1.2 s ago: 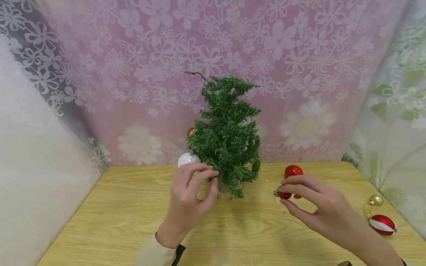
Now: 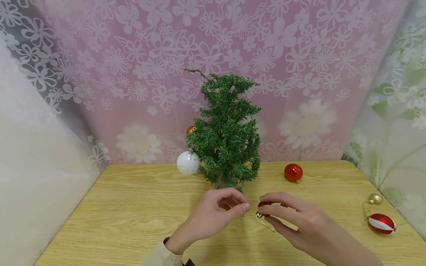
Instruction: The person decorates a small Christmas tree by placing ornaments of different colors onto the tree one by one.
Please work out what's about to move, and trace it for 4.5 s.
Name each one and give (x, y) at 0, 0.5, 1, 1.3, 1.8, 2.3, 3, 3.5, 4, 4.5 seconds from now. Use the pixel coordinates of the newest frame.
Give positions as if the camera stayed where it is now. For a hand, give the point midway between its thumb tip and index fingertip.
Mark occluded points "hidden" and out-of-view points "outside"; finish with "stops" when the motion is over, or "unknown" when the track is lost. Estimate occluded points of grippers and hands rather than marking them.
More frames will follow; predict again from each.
small shiny red bauble: (264, 209) (264, 210) (265, 209) (266, 208) (270, 214) (276, 211) (280, 215) (281, 216) (256, 216) (243, 204)
left hand: (253, 205) (248, 205) (242, 198) (241, 192) (240, 187) (242, 191) (246, 194) (256, 208) (245, 204) (238, 196)
right hand: (267, 218) (266, 219) (267, 217) (267, 217) (267, 218) (269, 207) (266, 208) (264, 208) (265, 201) (266, 196)

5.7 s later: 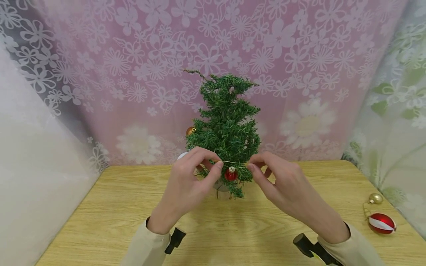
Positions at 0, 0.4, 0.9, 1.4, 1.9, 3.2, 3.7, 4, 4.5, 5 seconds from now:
small shiny red bauble: (231, 174) (227, 167) (235, 160) (235, 161) (234, 163) (183, 163) stops
left hand: (225, 165) (223, 155) (229, 142) (230, 147) (230, 151) (218, 154) (210, 153) (205, 152) (199, 150) (193, 145)
right hand: (252, 167) (248, 157) (248, 142) (245, 151) (241, 159) (290, 171) (309, 171) (304, 170) (292, 169) (293, 174)

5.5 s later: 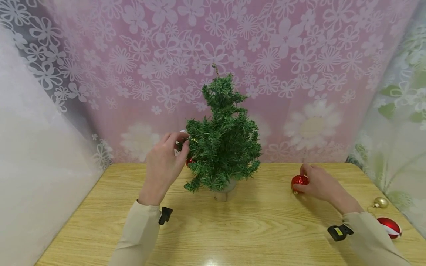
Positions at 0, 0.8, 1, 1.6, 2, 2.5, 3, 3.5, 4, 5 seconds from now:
large textured red bauble: (300, 183) (302, 183) (300, 182) (299, 182) (299, 182) (296, 181) (291, 175) (288, 178) (282, 180) (270, 194)
left hand: (193, 140) (202, 143) (202, 144) (206, 150) (208, 155) (203, 153) (197, 149) (197, 147) (206, 160) (253, 201)
right hand: (300, 182) (299, 183) (298, 182) (296, 182) (297, 182) (295, 180) (296, 176) (295, 178) (289, 183) (278, 198)

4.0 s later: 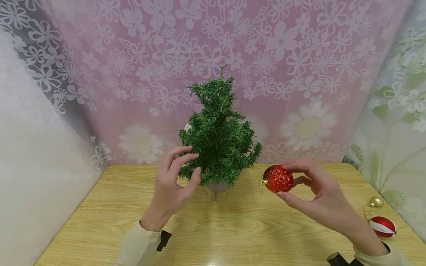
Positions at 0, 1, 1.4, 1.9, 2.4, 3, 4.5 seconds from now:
large textured red bauble: (278, 180) (265, 193) (268, 194) (271, 209) (271, 206) (255, 206) (208, 153)
left hand: (203, 161) (249, 200) (246, 198) (244, 194) (247, 198) (237, 191) (207, 130)
right hand: (285, 183) (274, 198) (270, 198) (264, 209) (256, 203) (253, 193) (217, 134)

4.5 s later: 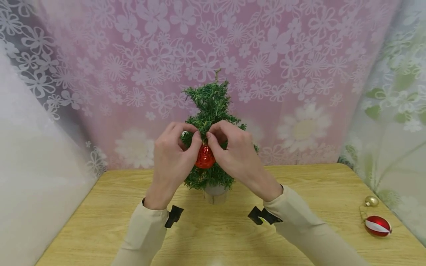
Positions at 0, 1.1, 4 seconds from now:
large textured red bauble: (204, 156) (185, 144) (185, 144)
left hand: (202, 134) (206, 134) (185, 122)
right hand: (212, 137) (288, 156) unknown

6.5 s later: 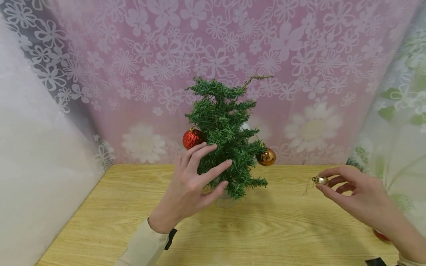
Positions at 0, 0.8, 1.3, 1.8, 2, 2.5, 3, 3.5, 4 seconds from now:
small gold bauble: (321, 180) (314, 182) (312, 187) (305, 187) (301, 188) (290, 186) (283, 186) (266, 192) (255, 199)
left hand: (234, 172) (239, 172) (239, 174) (239, 173) (239, 173) (239, 174) (235, 175) (246, 192) (250, 203)
right hand: (323, 184) (316, 186) (315, 192) (309, 192) (304, 191) (294, 190) (285, 190) (270, 199) (259, 204)

